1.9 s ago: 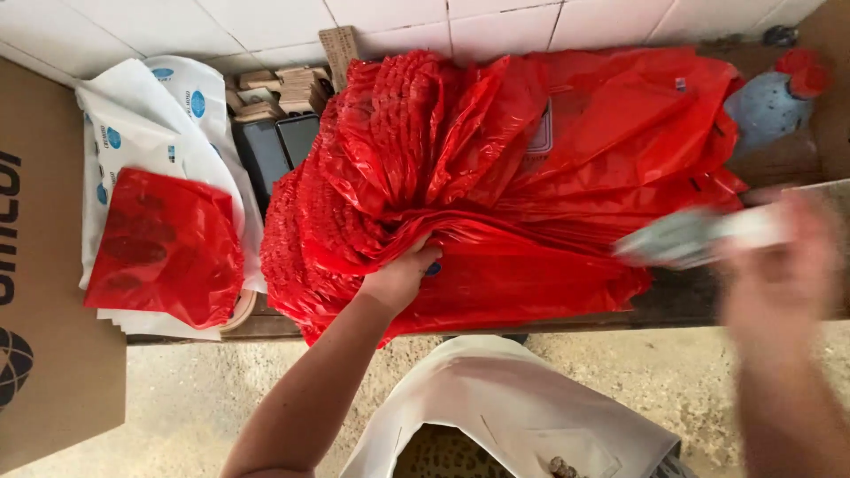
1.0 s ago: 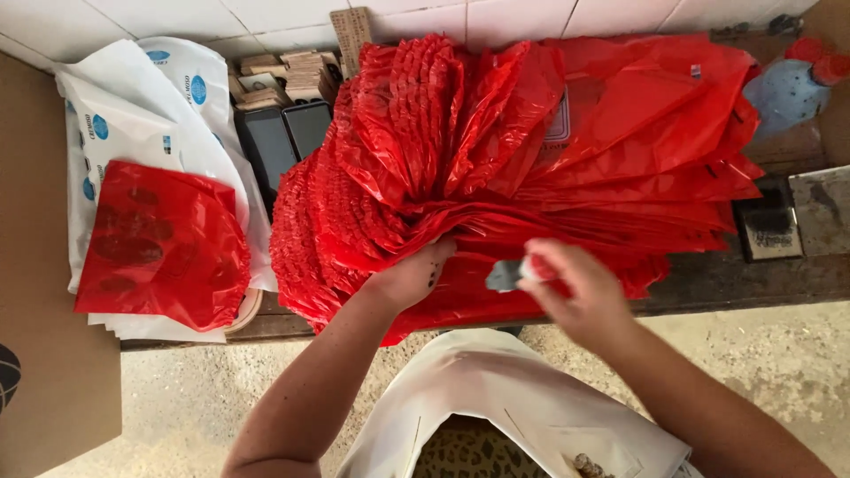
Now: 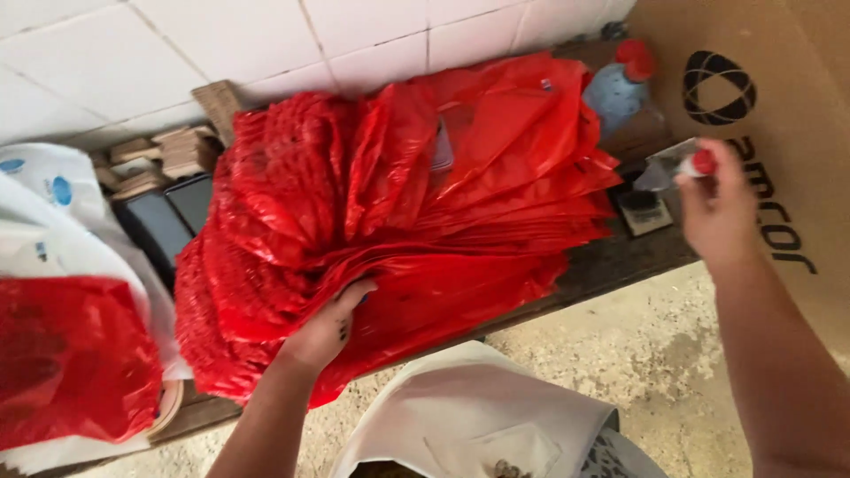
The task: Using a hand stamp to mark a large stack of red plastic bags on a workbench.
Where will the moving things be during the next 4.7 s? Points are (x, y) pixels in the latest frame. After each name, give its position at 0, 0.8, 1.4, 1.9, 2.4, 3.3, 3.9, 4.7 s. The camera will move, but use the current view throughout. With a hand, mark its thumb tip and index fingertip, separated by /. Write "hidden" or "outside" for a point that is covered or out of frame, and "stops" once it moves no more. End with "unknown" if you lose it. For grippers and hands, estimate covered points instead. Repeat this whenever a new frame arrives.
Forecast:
hand stamp with red and white handle: (675, 170) (672, 150) (448, 296) (388, 278) (459, 278) (383, 288) (441, 291) (551, 211)
large stack of red plastic bags: (392, 219) (411, 212) (394, 213) stops
left hand: (340, 310)/(370, 294) (365, 310)/(380, 288) (355, 296)/(340, 304) (371, 298)/(365, 257) (359, 300)/(354, 298) (372, 299)/(366, 268) (352, 308)/(352, 291) (350, 302)/(349, 304)
right hand: (683, 175)/(699, 144) (683, 156)/(688, 134) (455, 305)/(456, 262) (394, 287)/(384, 258) (470, 289)/(477, 244) (388, 298)/(379, 271) (450, 302)/(456, 260) (561, 220)/(579, 177)

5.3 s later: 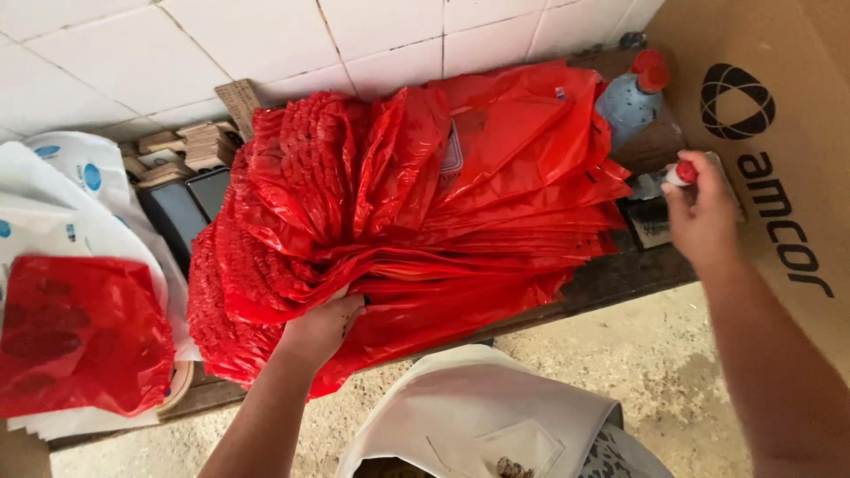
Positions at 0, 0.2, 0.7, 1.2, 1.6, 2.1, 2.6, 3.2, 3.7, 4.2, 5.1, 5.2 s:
hand stamp with red and white handle: (664, 181) (666, 177) (472, 294) (393, 278) (454, 275) (380, 281) (674, 173) (663, 182) (620, 223) (381, 294) (437, 309) (403, 314)
large stack of red plastic bags: (405, 219) (412, 216) (411, 209) (410, 210) (404, 214) (402, 214) (401, 219) (416, 213) (423, 207) (410, 208) stops
left hand: (360, 309)/(357, 315) (351, 311)/(360, 316) (356, 290)/(355, 275) (361, 322)/(367, 302) (357, 308)/(358, 301) (358, 293)/(365, 273) (334, 309)/(365, 293) (361, 321)/(367, 293) (367, 303)/(369, 284) stops
right hand: (672, 185)/(683, 154) (673, 184)/(683, 152) (494, 297)/(493, 268) (397, 286)/(389, 252) (467, 288)/(478, 237) (384, 291)/(375, 260) (679, 183)/(702, 149) (670, 189)/(678, 158) (634, 227)/(641, 206) (387, 306)/(377, 277) (445, 321)/(451, 281) (406, 327)/(405, 299)

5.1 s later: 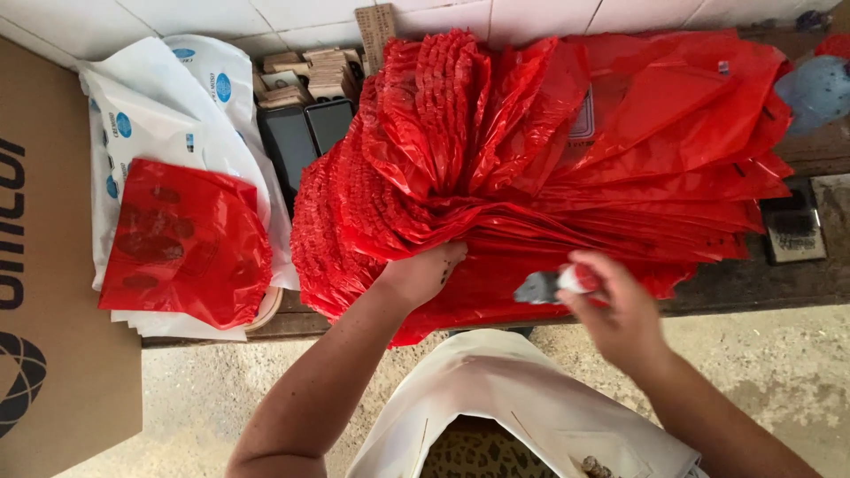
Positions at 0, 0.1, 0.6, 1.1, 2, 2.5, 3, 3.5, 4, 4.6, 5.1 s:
hand stamp with red and white handle: (555, 284) (517, 282) (579, 229) outside (817, 197) (499, 262) (571, 255) (504, 244) (847, 193) outside (841, 190)
left hand: (465, 263)/(467, 253) (464, 268)/(470, 251) (457, 259)/(455, 257) (451, 280)/(466, 258) (460, 264)/(460, 257) (467, 258)/(476, 242) (460, 258)/(443, 257) (463, 272)/(476, 240) (461, 262)/(443, 264) (459, 296)/(466, 265) (457, 287)/(461, 269)
right hand: (562, 298)/(576, 258) (517, 297)/(523, 268) (595, 237)/(613, 196) outside (822, 180)/(830, 143) (498, 272)/(496, 243) (578, 270)/(594, 226) (502, 254)/(506, 218) outside outside (844, 199)/outside

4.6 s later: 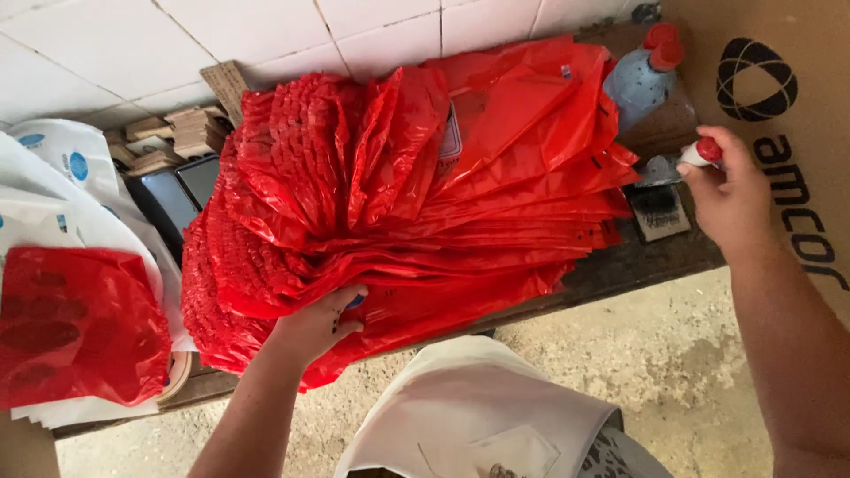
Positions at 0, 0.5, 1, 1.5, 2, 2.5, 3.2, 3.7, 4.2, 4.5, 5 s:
hand stamp with red and white handle: (679, 162) (666, 169) (452, 291) (400, 263) (440, 302) (395, 270) (380, 287) (523, 248) (663, 216) (626, 201) (628, 205)
large stack of red plastic bags: (405, 206) (413, 199) (413, 195) (393, 199) (372, 206) (384, 213) (394, 204) (366, 222) (388, 208) (405, 203) (389, 200)
left hand: (356, 325)/(361, 294) (355, 316)/(356, 298) (355, 291)/(356, 267) (346, 301)/(351, 270) (334, 293)/(322, 294) (343, 294)/(351, 274) (341, 287)/(348, 279) (328, 296)/(307, 310) (331, 293)/(326, 304) (328, 298)/(352, 273) (361, 293)/(362, 284)
right hand: (683, 174)/(697, 138) (668, 178)/(681, 148) (462, 299)/(468, 257) (392, 275)/(392, 235) (425, 321)/(432, 284) (380, 284)/(375, 250) (366, 298)/(362, 272) (510, 260)/(532, 224) (668, 191)/(688, 176) (604, 194)/(624, 170) (363, 299)/(338, 266)

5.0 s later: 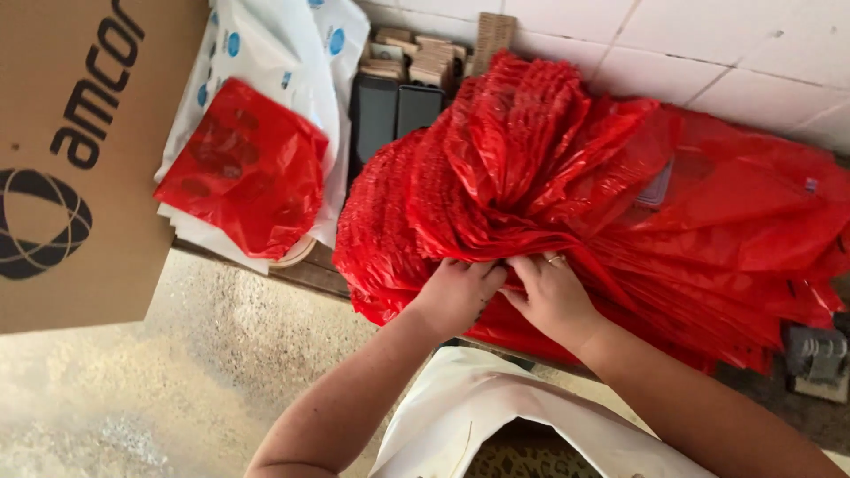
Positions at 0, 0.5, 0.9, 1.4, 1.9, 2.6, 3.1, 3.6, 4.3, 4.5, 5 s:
large stack of red plastic bags: (578, 219) (562, 226) (566, 224) (604, 214) (605, 204) (582, 224) (801, 260) (760, 252) (683, 268) (762, 246) (780, 251)
bundle of labelled red plastic bags: hidden (381, 249) (386, 258) (401, 266) (358, 288) (71, 344) (487, 112) (542, 192) (603, 186) (578, 201) (565, 202)
left hand: (492, 283)/(499, 276) (515, 319)/(492, 271) (459, 267)/(447, 263) (435, 287)/(422, 278) (312, 324)/(275, 317) outside unknown
right hand: (500, 291)/(500, 251) (524, 281)/(523, 263) (492, 315)/(488, 274) (520, 276)/(507, 243) (526, 269)/(505, 250) (524, 288)/(500, 272) (565, 242)/(541, 237) (541, 266)/(528, 246) (527, 288)/(505, 271) (526, 291)/(502, 272) (513, 305)/(513, 267)

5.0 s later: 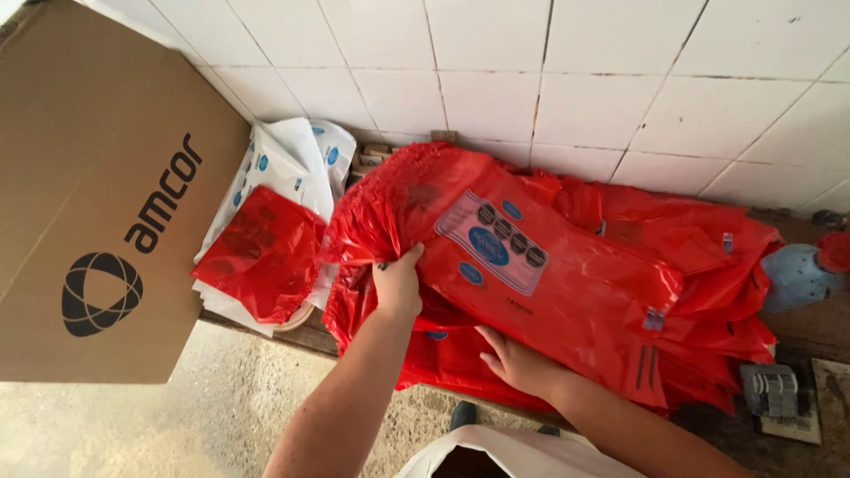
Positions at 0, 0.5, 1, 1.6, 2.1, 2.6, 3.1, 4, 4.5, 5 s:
large stack of red plastic bags: (677, 285) (619, 248) (451, 331) stops
bundle of labelled red plastic bags: (505, 259) (497, 291) (496, 300) (492, 298) (490, 298) (449, 253) (457, 249) stops
single ink-stained red plastic bag: hidden hidden hidden hidden hidden (606, 294) (604, 300) (647, 303) (639, 320) (605, 315)
left hand: (421, 245)/(388, 236) (409, 323)/(389, 318) (416, 331)/(407, 322) (467, 374)/(447, 321) (460, 385)/(458, 343) (456, 365)/(453, 313) (456, 368)/(462, 323) (458, 372)/(465, 330) (459, 374)/(466, 335) (461, 351)/(471, 318)
right hand: (481, 356)/(475, 319) (477, 363)/(479, 335) (486, 403)/(480, 381) (458, 348)/(461, 296) (459, 333)/(455, 298) (553, 347)/(557, 332) (564, 372)/(575, 363) (519, 323)/(549, 285) (516, 319)/(552, 289) (715, 338)/(751, 343)

